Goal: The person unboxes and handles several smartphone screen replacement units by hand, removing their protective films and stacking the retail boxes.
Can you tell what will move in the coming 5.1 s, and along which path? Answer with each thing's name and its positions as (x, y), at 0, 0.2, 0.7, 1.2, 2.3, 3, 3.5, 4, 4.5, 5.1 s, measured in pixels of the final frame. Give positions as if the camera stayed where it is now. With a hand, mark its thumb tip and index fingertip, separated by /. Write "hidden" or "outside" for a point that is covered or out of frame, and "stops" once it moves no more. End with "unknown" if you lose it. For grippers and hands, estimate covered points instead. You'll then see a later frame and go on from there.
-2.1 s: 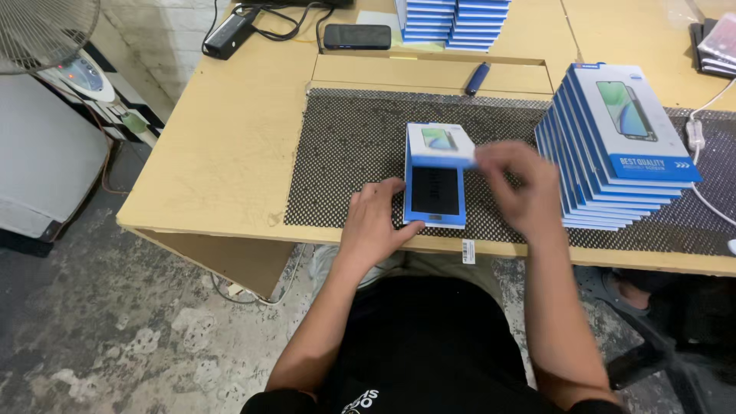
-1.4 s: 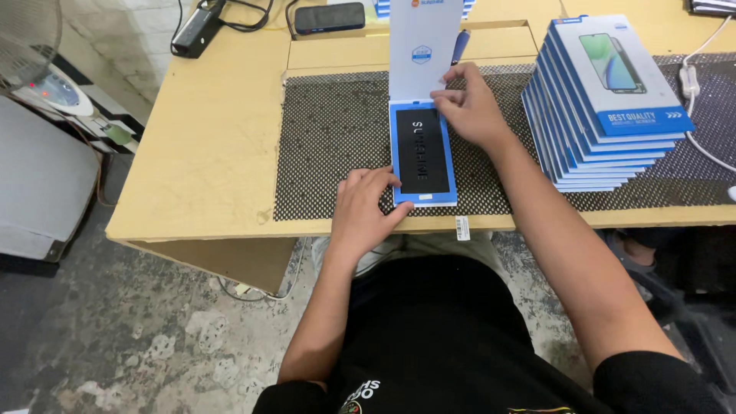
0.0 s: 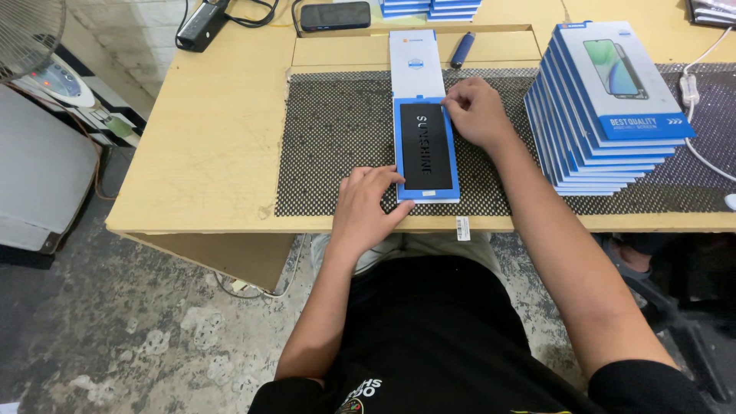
black SUNSHINE insert sheet: (425, 146) (425, 146) (425, 146) (422, 146) (484, 129) (479, 158) stops
small white card: hidden hidden hidden hidden (426, 118) (429, 118) (441, 112) (466, 110) (462, 123) (467, 126)
right hand: (451, 99)/(444, 104) (446, 105)/(445, 103) (445, 106)/(443, 104) (443, 100)/(441, 99) (495, 96)/(489, 75) (434, 130)/(441, 111) (438, 111)/(439, 113) (479, 105)/(482, 105) (460, 132)/(462, 105) (443, 126)/(441, 111)

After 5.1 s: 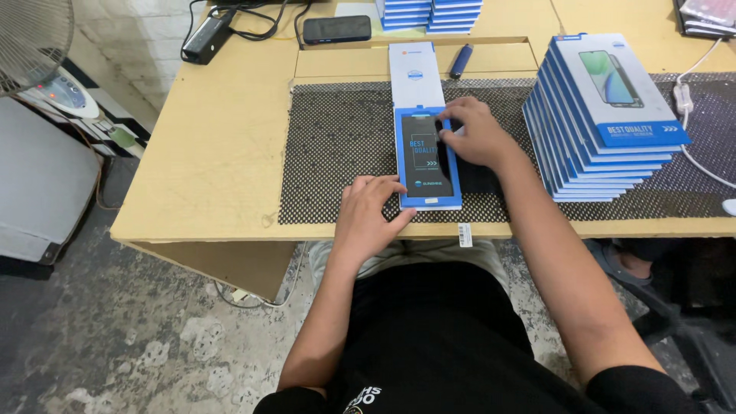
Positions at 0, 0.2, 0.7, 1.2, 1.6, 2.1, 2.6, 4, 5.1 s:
phone replacement screen with flex cable: (428, 155) (428, 155) (425, 149) (434, 121) (440, 143) (445, 167) (441, 147) (466, 171) (485, 190)
clear printed protective film: (428, 155) (428, 155) (425, 149) (434, 121) (440, 143) (445, 169) (437, 176) (462, 172) (504, 260)
left hand: (411, 214)/(405, 194) (411, 214)/(405, 195) (409, 208)/(405, 194) (413, 189)/(393, 159) (432, 217)/(438, 204) (443, 238)/(444, 226) (435, 228)/(434, 214) (456, 253)/(454, 228) (414, 235)/(416, 231)
right hand: (443, 135)/(440, 120) (441, 128)/(441, 116) (437, 96)/(438, 102) (460, 70)/(451, 63) (466, 83)/(457, 74) (478, 109)/(475, 112) (447, 203)/(446, 202) (493, 112)/(493, 114) (577, 264)/(571, 260)

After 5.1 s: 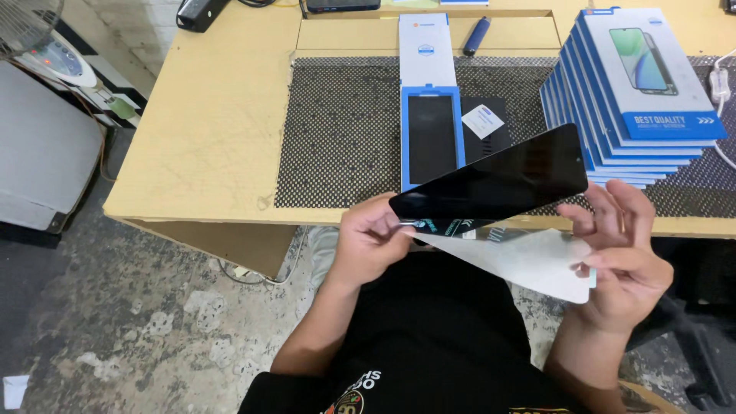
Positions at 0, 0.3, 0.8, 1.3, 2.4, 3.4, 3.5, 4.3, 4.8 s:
phone replacement screen with flex cable: (497, 182) (495, 190) (480, 187) (469, 193) (479, 197) (478, 208) (477, 212) (473, 228) (482, 225)
clear printed protective film: (512, 258) (487, 260) (475, 264) (472, 273) (466, 274) (478, 210) (477, 213) (475, 228) (484, 224)
left hand: (417, 226)/(418, 221) (402, 216)/(418, 207) (397, 221)/(393, 179) (389, 234)/(380, 187) (396, 222)/(394, 181) (399, 218)/(399, 167) (398, 223)/(401, 158) (408, 208)/(409, 189) (411, 205)/(415, 191)
right hand: (591, 265)/(585, 260) (564, 279)/(567, 272) (552, 275)/(544, 273) (543, 281)/(544, 276) (542, 288)/(544, 291) (565, 237)/(570, 217) (563, 237)/(570, 220) (560, 235)/(559, 235) (573, 227)/(576, 225)

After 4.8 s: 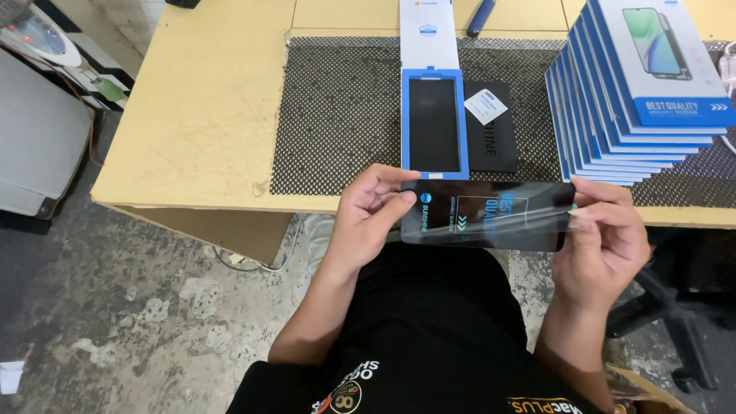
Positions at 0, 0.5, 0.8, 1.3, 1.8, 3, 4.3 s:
phone replacement screen with flex cable: (486, 214) (486, 212) (486, 212) (485, 198) (482, 193) (472, 189) (481, 169)
clear printed protective film: (489, 214) (488, 212) (490, 213) (489, 188) (485, 178) (482, 185) (481, 170)
left hand: (413, 194)/(418, 179) (408, 188)/(416, 183) (409, 187)/(414, 184) (406, 170)/(414, 166) (401, 158)/(406, 155) (397, 167)/(403, 157) (412, 166)/(416, 150)
right hand: (580, 217)/(583, 215) (587, 214)/(593, 213) (593, 212)/(596, 212) (597, 185)/(598, 191) (586, 180)/(592, 180) (569, 171)/(581, 178) (427, 262)/(432, 183)

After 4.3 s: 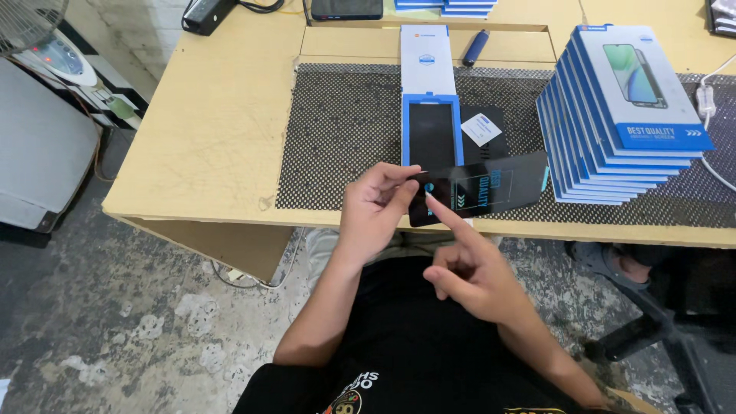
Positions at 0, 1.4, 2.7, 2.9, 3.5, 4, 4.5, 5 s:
phone replacement screen with flex cable: (477, 187) (451, 128) (421, 138) (428, 135) (439, 146) (438, 146) (450, 152) (447, 152)
clear printed protective film: (477, 189) (451, 128) hidden hidden hidden hidden hidden hidden
left hand: (413, 184)/(416, 169) (424, 184)/(407, 135) (424, 179)/(427, 169) (429, 177)/(430, 169) (424, 189)/(425, 189) (424, 190)/(424, 188) (439, 195)/(449, 188) (435, 190)/(447, 178)
right hand: (427, 275)/(431, 200) (477, 176)/(473, 153) (434, 209)/(436, 168) (469, 179)/(465, 167) (472, 167)/(466, 158) (471, 164)/(462, 160) (458, 166)/(468, 162) (451, 172)/(463, 171)

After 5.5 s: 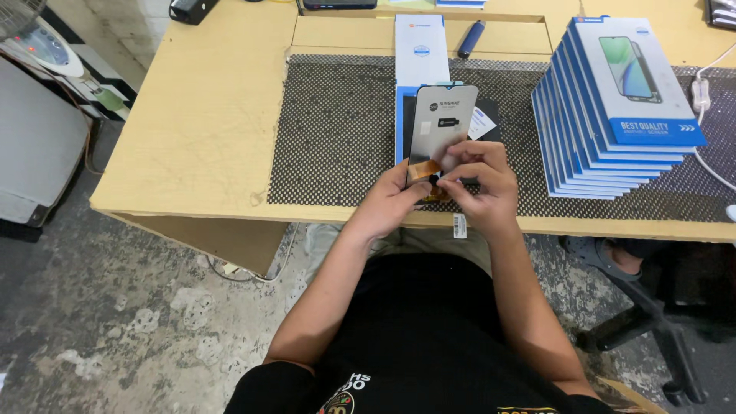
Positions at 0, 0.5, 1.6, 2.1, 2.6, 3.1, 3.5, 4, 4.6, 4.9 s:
phone replacement screen with flex cable: (439, 140) (425, 137) (434, 171) (430, 169) (430, 168) (427, 167) (413, 119) (394, 81) (417, 95) (424, 102)
left hand: (429, 185)/(438, 169) (420, 181)/(425, 159) (430, 248)/(441, 175) (420, 248)/(435, 172) (430, 247)/(429, 169) (421, 244)/(428, 166) (409, 201)/(409, 122) (397, 155)/(394, 73) (419, 163)/(416, 93) (423, 172)/(419, 101)
right hand: (434, 179)/(446, 175) (439, 196)/(447, 193) (447, 262)/(459, 288) (463, 263)/(475, 295) (447, 262)/(450, 278) (435, 272)/(430, 270) (434, 272)/(434, 275) (447, 268)/(446, 252) (463, 271)/(468, 264) (467, 266)/(468, 265)

